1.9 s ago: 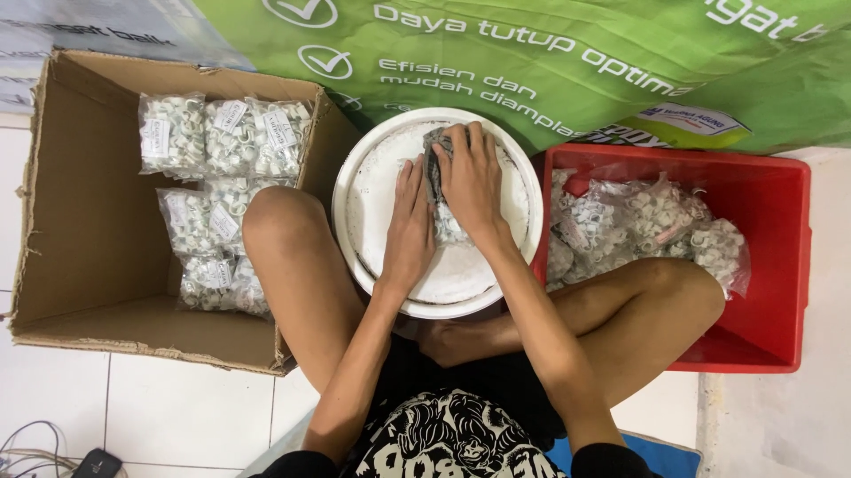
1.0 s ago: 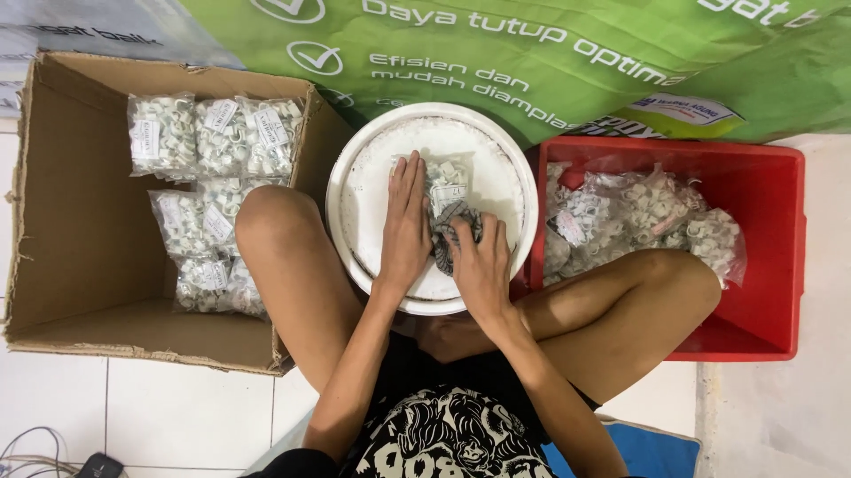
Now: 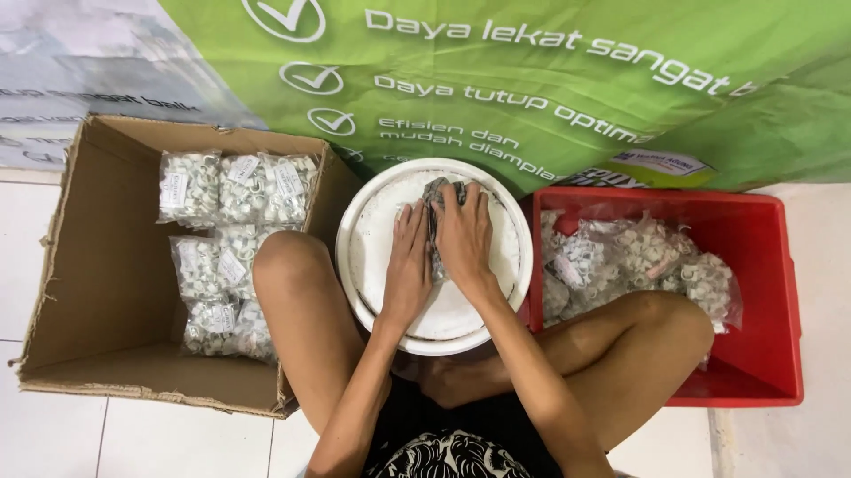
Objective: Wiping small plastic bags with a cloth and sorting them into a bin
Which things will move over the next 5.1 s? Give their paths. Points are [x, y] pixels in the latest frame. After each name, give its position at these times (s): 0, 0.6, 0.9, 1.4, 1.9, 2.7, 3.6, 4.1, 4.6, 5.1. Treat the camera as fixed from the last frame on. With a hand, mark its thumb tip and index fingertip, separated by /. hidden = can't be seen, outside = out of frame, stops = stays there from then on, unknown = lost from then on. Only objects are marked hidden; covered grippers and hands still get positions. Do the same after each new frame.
grey cloth: [440, 203] [445, 223] [449, 256] [448, 254] [441, 218] [440, 206] [454, 270] [447, 239] [437, 194] [440, 205]
right hand: [435, 204]/[443, 196] [442, 230]/[449, 222] [447, 269]/[450, 256] [445, 267]/[449, 253] [436, 229]/[442, 219] [433, 209]/[441, 201] [454, 284]/[451, 268] [441, 250]/[446, 238] [433, 201]/[438, 189] [422, 220]/[441, 204]

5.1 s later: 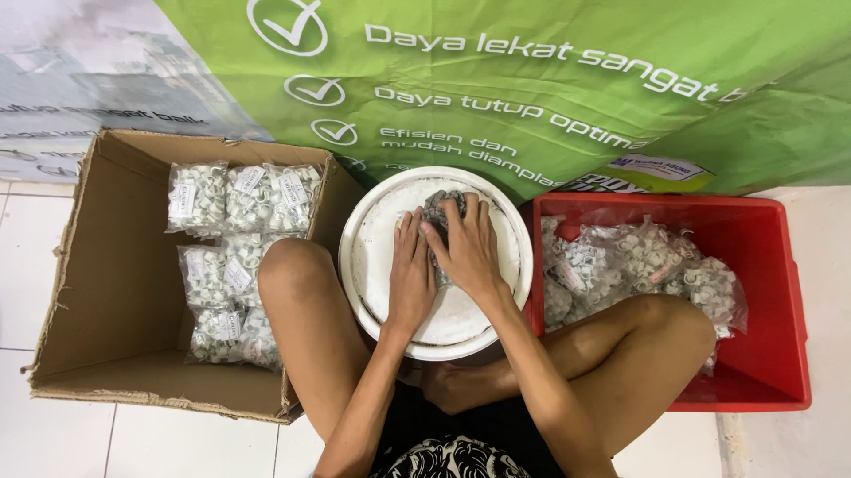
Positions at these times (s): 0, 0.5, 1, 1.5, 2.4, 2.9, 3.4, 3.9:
grey cloth: [441, 212] [449, 236] [455, 267] [453, 263] [441, 198] [454, 229] [458, 262] [459, 286]
right hand: [424, 227]/[442, 212] [439, 248]/[447, 238] [445, 280]/[452, 271] [442, 272]/[449, 262] [433, 202]/[442, 194] [448, 239]/[454, 226] [454, 268]/[459, 256] [453, 291]/[456, 279]

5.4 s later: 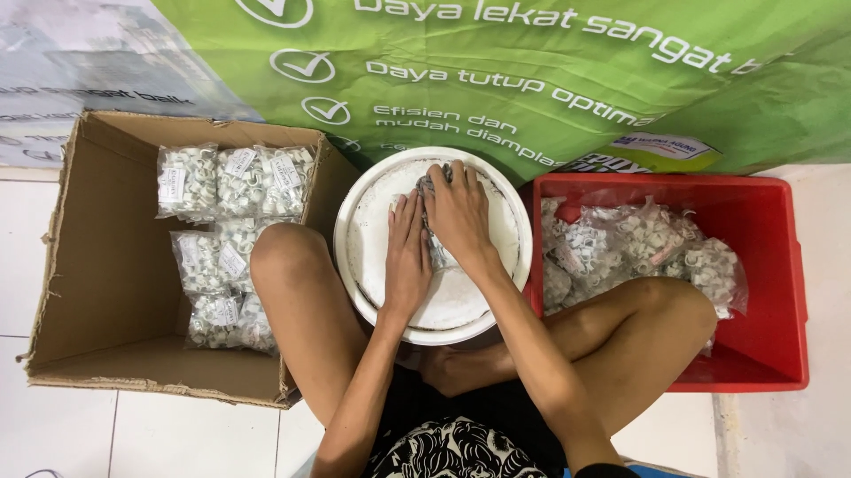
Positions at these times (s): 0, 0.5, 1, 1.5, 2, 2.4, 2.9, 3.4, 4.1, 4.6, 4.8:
grey cloth: [435, 183] [445, 228] [458, 277] [457, 265] [448, 226] [437, 187] [436, 176] [443, 214] [456, 267] [455, 259] [449, 241]
right hand: [428, 192]/[434, 181] [436, 240]/[442, 229] [445, 290]/[454, 276] [447, 272]/[454, 261] [441, 231]/[448, 221] [430, 187]/[436, 178] [429, 180]/[435, 170] [440, 226]/[443, 212] [461, 289]/[451, 267] [456, 277]/[451, 258] [450, 255]/[446, 237]

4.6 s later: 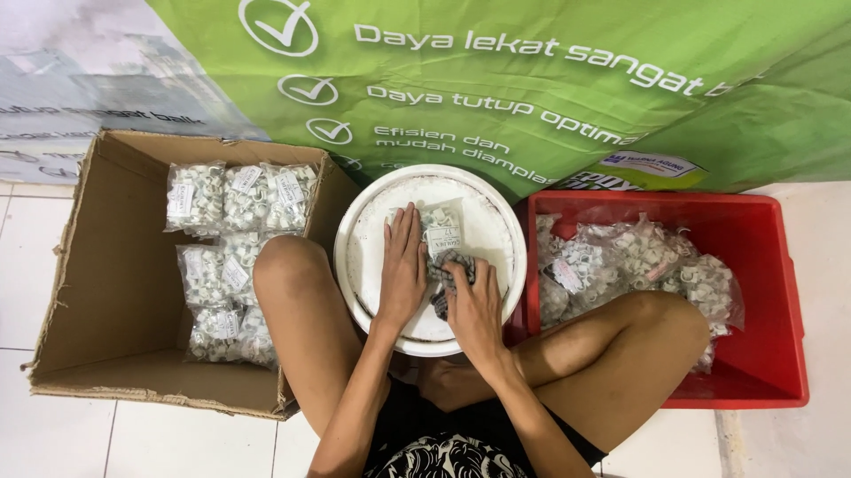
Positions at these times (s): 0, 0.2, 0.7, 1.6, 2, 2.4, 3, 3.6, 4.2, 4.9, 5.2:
grey cloth: [451, 272] [445, 254] [436, 219] [432, 211] [441, 247] [457, 282] [444, 265] [437, 206] [438, 206] [446, 270] [449, 279]
right hand: [452, 290]/[447, 272] [446, 268]/[442, 250] [438, 239]/[435, 219] [436, 226]/[432, 205] [443, 266]/[438, 244] [454, 302]/[448, 281] [448, 277]/[452, 252] [441, 211]/[445, 190] [423, 208]/[436, 202] [436, 284]/[444, 264] [443, 308]/[444, 274]

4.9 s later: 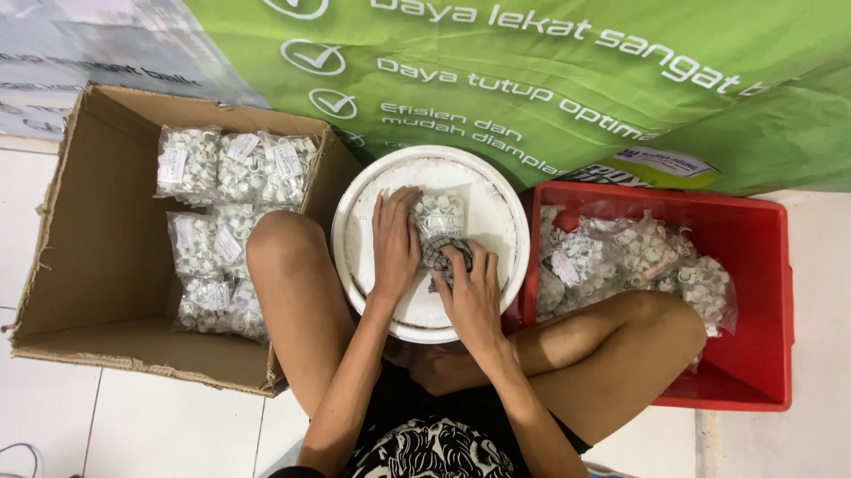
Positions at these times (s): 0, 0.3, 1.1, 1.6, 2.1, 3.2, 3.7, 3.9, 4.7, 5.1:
grey cloth: [447, 256] [449, 265] [438, 229] [438, 176] [443, 190] [451, 274] [453, 263] [451, 254] [441, 172] [441, 185]
right hand: [435, 269]/[445, 250] [441, 294]/[444, 260] [439, 241]/[445, 216] [435, 189]/[441, 171] [420, 197]/[435, 188] [447, 290]/[446, 280] [443, 276]/[444, 263] [440, 261]/[442, 250] [428, 179]/[441, 174] [426, 197]/[439, 183]

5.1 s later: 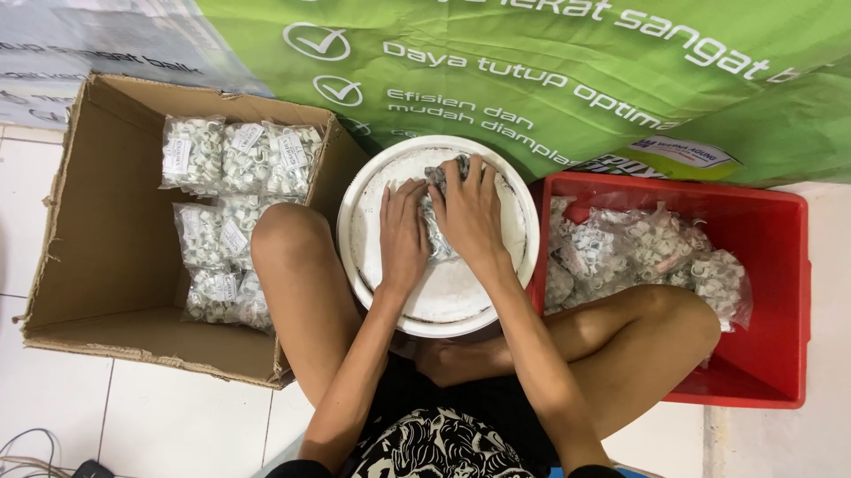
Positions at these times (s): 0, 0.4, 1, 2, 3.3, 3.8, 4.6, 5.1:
grey cloth: [448, 177] [447, 214] [454, 253] [453, 225] [444, 178] [448, 217] [454, 274] [457, 234]
right hand: [433, 189]/[447, 174] [441, 231]/[449, 207] [451, 275]/[450, 254] [447, 240]/[447, 218] [435, 200]/[439, 181] [444, 234]/[442, 216] [453, 293]/[447, 275] [451, 251]/[447, 230]

